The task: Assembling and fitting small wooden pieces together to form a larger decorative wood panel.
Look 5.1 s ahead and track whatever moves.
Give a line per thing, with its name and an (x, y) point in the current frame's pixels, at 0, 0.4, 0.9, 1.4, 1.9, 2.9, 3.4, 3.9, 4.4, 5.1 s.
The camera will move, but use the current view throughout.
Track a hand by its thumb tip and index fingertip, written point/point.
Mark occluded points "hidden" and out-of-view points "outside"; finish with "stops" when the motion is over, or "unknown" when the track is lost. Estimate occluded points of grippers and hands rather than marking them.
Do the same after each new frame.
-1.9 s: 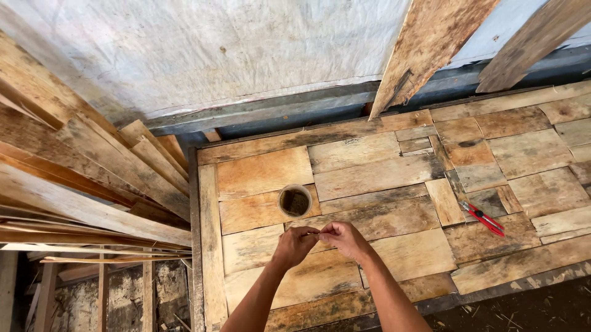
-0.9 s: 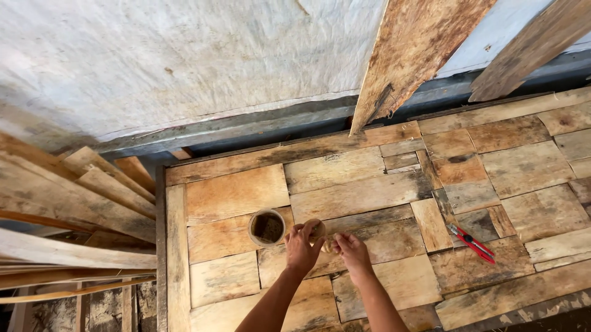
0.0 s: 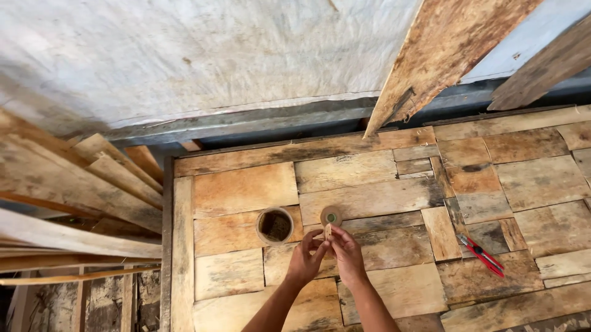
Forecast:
strip of brown paper tape: (328, 232) (301, 247) (267, 296) (262, 259) (274, 236) (274, 228) (271, 233) (268, 247) (272, 238) (265, 259)
left hand: (328, 244)/(323, 232) (299, 257)/(303, 260) (267, 269)/(273, 272) (256, 266)/(259, 272) (261, 246)/(262, 256) (264, 241)/(261, 255) (262, 249)/(260, 264) (259, 268)/(257, 282) (265, 254)/(265, 265) (252, 283)/(251, 294)
right hand: (330, 238)/(328, 227) (308, 245)/(307, 231) (273, 259)/(270, 271) (269, 253)/(269, 249) (288, 221)/(288, 218) (268, 233)/(292, 221) (271, 230)/(293, 223) stops

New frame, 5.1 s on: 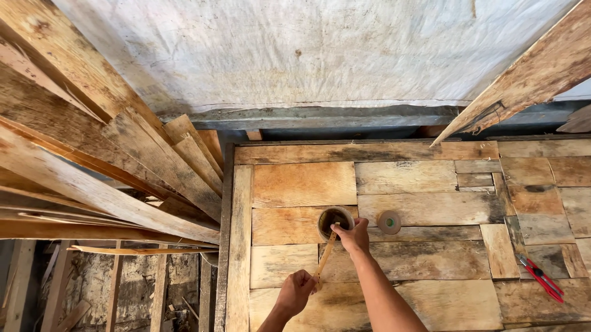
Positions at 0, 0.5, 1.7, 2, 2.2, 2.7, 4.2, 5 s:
strip of brown paper tape: (326, 255) (319, 257) (321, 258) (319, 258) (320, 258) (298, 255) (256, 240) (254, 241)
left hand: (316, 277)/(312, 288) (307, 279)/(304, 290) (306, 285)/(303, 294) (305, 284)/(302, 293) (307, 286)/(306, 293) (293, 284)/(295, 288) (256, 267)/(257, 272) (244, 251)/(245, 248)
right hand: (332, 225)/(354, 222) (348, 217)/(359, 219) (336, 230)/(337, 226) (339, 230)/(340, 227) (338, 227)/(338, 227) (306, 219)/(307, 219) (257, 207)/(258, 208) (255, 208)/(257, 207)

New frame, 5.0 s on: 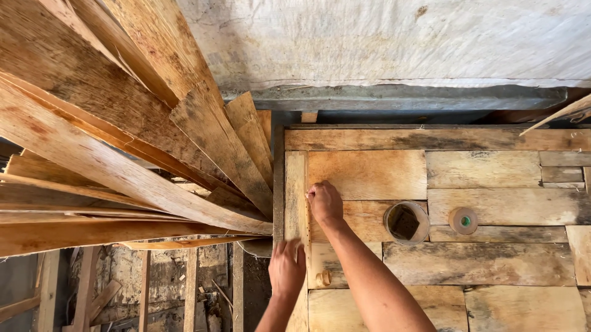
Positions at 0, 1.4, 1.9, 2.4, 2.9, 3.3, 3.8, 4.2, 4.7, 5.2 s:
left hand: (298, 244)/(297, 240) (289, 217)/(305, 191) (292, 215)/(304, 189) (291, 214)/(307, 190) (289, 214)/(307, 190) (290, 210)/(306, 191) (308, 197)/(300, 191) (309, 198)/(300, 192) (305, 197)/(300, 190) (312, 204)/(299, 187)
right hand: (308, 195)/(311, 195) (325, 220)/(316, 209) (313, 226)/(316, 207) (314, 227)/(317, 200) (316, 226)/(311, 204) (325, 226)/(310, 204) (322, 227)/(309, 206) (322, 227)/(310, 206) (324, 225)/(314, 206) (318, 196)/(327, 202)

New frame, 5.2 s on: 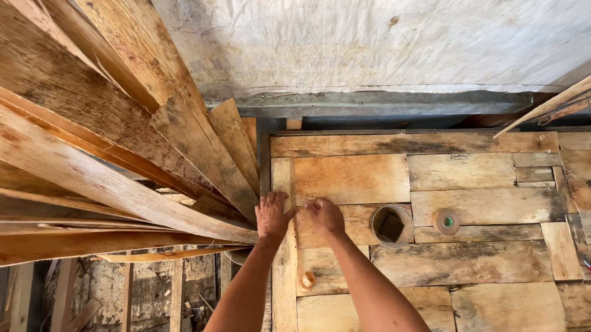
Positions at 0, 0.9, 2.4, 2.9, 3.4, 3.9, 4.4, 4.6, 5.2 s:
left hand: (298, 211)/(285, 195) (296, 215)/(286, 196) (298, 230)/(286, 196) (294, 221)/(287, 196) (293, 228)/(286, 198) (295, 231)/(285, 196) (299, 243)/(283, 197) (299, 246)/(283, 197) (299, 239)/(284, 197)
right hand: (304, 203)/(313, 209) (293, 206)/(318, 216) (293, 220)/(316, 210) (301, 225)/(311, 220) (299, 233)/(312, 232) stops

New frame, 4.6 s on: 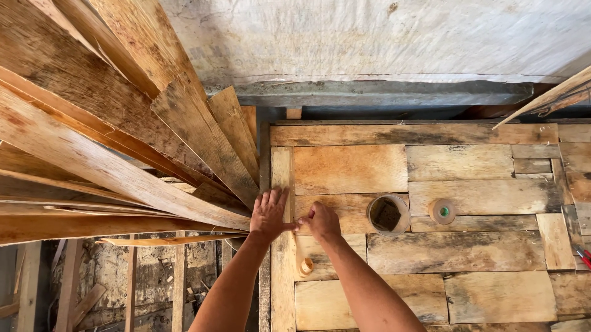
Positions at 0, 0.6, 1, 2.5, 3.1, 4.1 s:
left hand: (298, 233)/(284, 185) (299, 226)/(285, 185) (299, 240)/(285, 188) (295, 216)/(287, 188) (293, 199)/(285, 191) (295, 191)/(286, 194)

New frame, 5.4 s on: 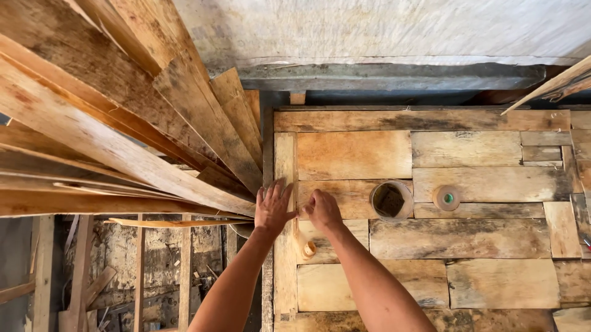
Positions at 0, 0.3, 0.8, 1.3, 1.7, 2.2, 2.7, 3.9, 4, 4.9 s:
left hand: (299, 216)/(290, 182) (294, 219)/(289, 207) (304, 243)/(285, 234) (299, 233)/(298, 243) (300, 238)/(301, 247) (299, 239)/(299, 246) (299, 241)/(299, 244) (301, 242)/(299, 243) (301, 241)/(299, 244) (300, 245)/(298, 250)
right hand: (304, 208)/(314, 206) (309, 212)/(311, 208) (303, 221)/(310, 210) (297, 226)/(310, 213) (295, 224)/(309, 211) stops

